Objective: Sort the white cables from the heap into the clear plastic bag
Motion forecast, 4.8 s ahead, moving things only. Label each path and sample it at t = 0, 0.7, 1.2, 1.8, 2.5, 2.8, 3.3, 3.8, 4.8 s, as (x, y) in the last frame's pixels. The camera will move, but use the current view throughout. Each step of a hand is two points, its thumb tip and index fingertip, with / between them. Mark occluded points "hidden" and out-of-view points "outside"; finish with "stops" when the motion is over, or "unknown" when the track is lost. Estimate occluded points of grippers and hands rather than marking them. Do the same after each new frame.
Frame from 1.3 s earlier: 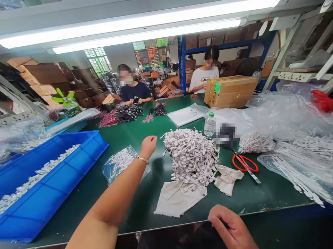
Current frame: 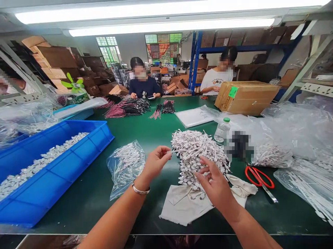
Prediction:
short white cable: (173, 151) (179, 162) (178, 166) (177, 171) (178, 170) (178, 171) (178, 172) (179, 177) (179, 177)
left hand: (171, 153)/(170, 151) (176, 164)/(175, 161) (171, 160)/(173, 165) (178, 168)/(174, 169) (177, 166)/(179, 172) (177, 167)/(179, 172) (177, 167)/(177, 173) (176, 163)/(178, 174) (176, 165)/(179, 164)
right hand: (198, 174)/(200, 160) (187, 165)/(184, 162) (185, 165)/(185, 175) (180, 174)/(183, 184) stops

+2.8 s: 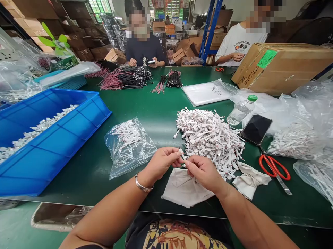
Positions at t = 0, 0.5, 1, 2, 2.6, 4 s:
short white cable: (184, 157) (183, 159) (185, 165) stops
left hand: (183, 153)/(184, 158) (183, 154)/(183, 160) (183, 149)/(183, 161) (182, 151)/(185, 149) (184, 154)/(185, 152) (184, 154)/(185, 152)

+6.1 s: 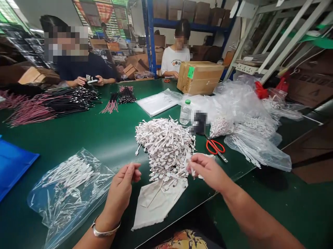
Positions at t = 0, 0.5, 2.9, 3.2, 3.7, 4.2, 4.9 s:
short white cable: (191, 168) (254, 166) hidden hidden hidden hidden hidden
short white cable: (138, 149) (138, 149) (138, 149) (138, 149) (137, 153) (128, 153) (156, 183)
left hand: (135, 165)/(140, 165) (139, 165)/(143, 165) (141, 159)/(141, 161) (140, 162)/(143, 164) (140, 160)/(138, 159) (123, 158)/(124, 158) (146, 189)/(148, 185)
right hand: (191, 164)/(190, 166) (258, 172)/(256, 174) unknown

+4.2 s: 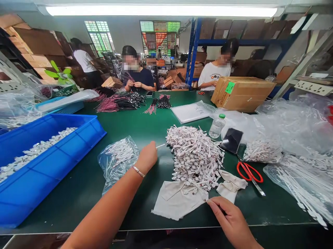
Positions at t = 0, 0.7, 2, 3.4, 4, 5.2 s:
short white cable: (161, 146) (181, 177) (183, 185) hidden hidden hidden
left hand: (157, 148)/(157, 149) (174, 177)/(175, 175) (178, 179)/(178, 185) (129, 178)/(135, 175) (129, 166)/(132, 167) unknown
right hand: (211, 204)/(207, 205) (188, 183)/(186, 174) (194, 187)/(193, 193) (218, 193)/(224, 177) (217, 197)/(224, 181) (211, 203)/(208, 205)

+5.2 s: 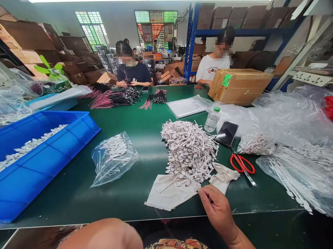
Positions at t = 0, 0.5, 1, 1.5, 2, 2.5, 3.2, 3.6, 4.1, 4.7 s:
small bunch of white cables: hidden hidden hidden hidden (169, 143) (156, 147) (152, 152) (155, 154) (151, 154) (152, 155)
right hand: (201, 195)/(199, 197) (200, 195)/(198, 196) (200, 195)/(198, 196) (199, 196)/(196, 196) (199, 196)/(195, 197) (189, 181)/(185, 178) (164, 153)/(163, 158) (163, 156)/(160, 160) (156, 163)/(153, 158) (159, 161)/(154, 153)

